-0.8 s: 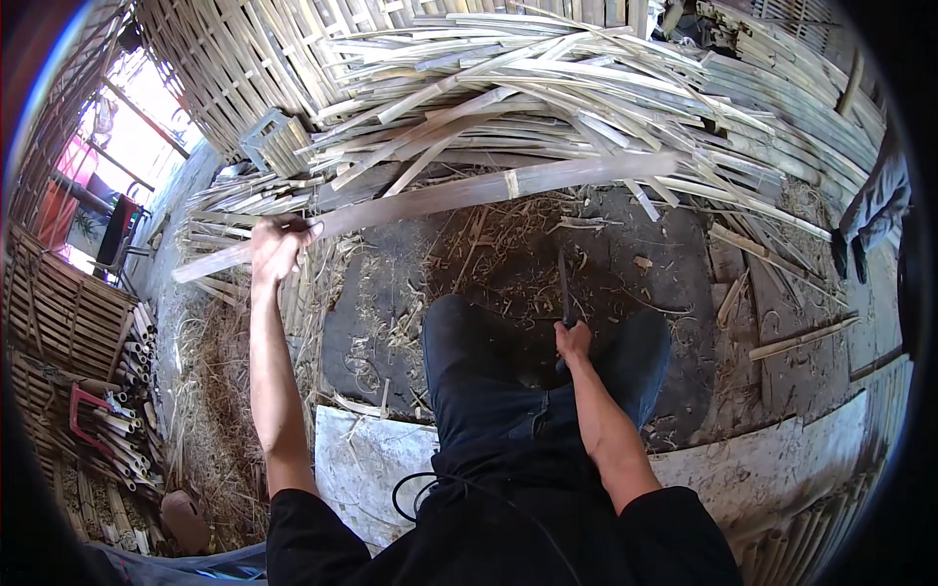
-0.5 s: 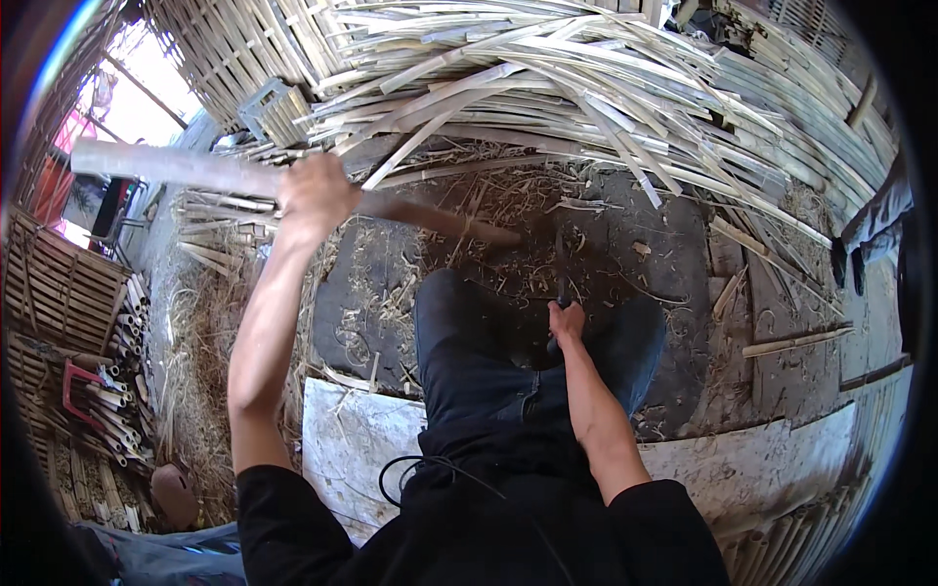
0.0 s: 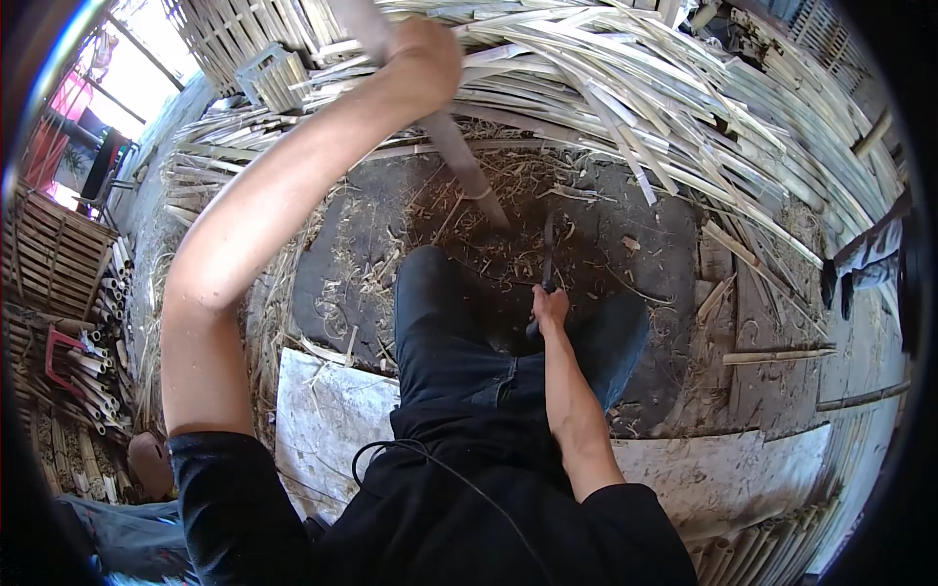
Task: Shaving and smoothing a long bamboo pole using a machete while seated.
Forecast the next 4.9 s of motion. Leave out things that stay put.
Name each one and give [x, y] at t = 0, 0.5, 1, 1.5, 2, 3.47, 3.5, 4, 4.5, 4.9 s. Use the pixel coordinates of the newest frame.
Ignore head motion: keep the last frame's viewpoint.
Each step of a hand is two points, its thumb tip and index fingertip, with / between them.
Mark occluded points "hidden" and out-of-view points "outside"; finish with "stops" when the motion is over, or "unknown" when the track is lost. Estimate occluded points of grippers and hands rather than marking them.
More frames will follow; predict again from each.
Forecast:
long bamboo strip: [440, 129] [513, 73] [419, 87] [376, 118] [363, 132] [346, 109] [345, 115] [329, 200] [370, 146] [272, 90]
machete with dark handle: [548, 268] [523, 258] [554, 263] [512, 219] [483, 237] [520, 286] [519, 287] [522, 285] [532, 282] [527, 279]
left hand: [425, 91]/[416, 73] [559, 44]/[533, 32] [390, 12]/[400, 10] [255, 30]/[303, 44] [227, 67]/[283, 72] [346, 128]/[338, 78] [339, 134]/[334, 86] [313, 194]/[311, 188] [318, 186]/[316, 186] [287, 89]/[274, 91]
right hand: [535, 285]/[541, 296] [528, 286]/[540, 288] [536, 277]/[542, 277] [508, 277]/[516, 274] [482, 281]/[496, 279] [524, 310]/[532, 312] [524, 310]/[532, 312] [526, 309]/[533, 312] [536, 306]/[536, 312] [527, 308]/[530, 319]

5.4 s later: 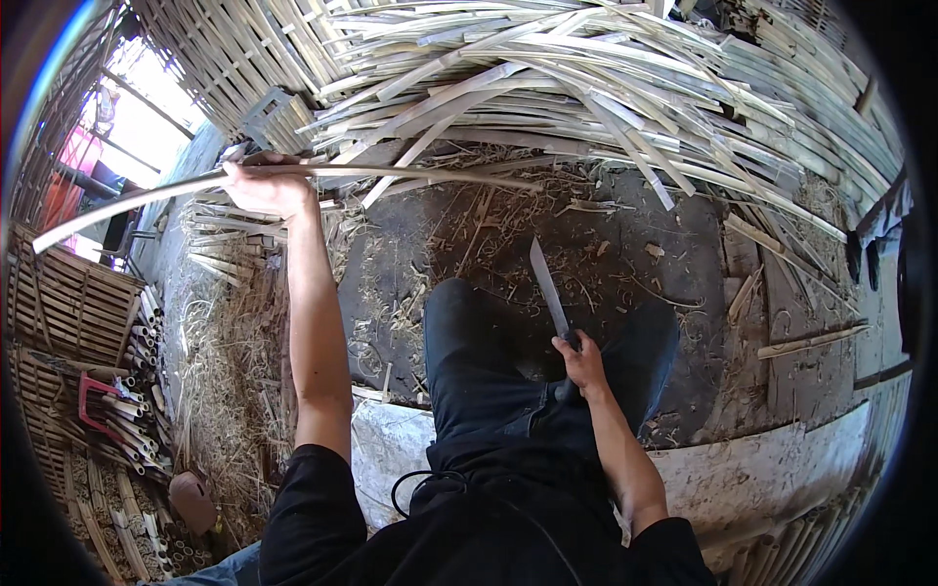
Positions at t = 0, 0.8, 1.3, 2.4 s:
long bamboo strip: [293, 170] [355, 153] [347, 179] [420, 158]
machete with dark handle: [557, 308] [519, 229] [497, 240] [662, 193]
left hand: [234, 154]/[240, 149] [306, 93]/[321, 112] [291, 128]/[314, 147] [365, 54]/[393, 79]
right hand: [557, 339]/[565, 343] [528, 299]/[545, 270] [505, 286]/[513, 255] [600, 259]/[601, 236]

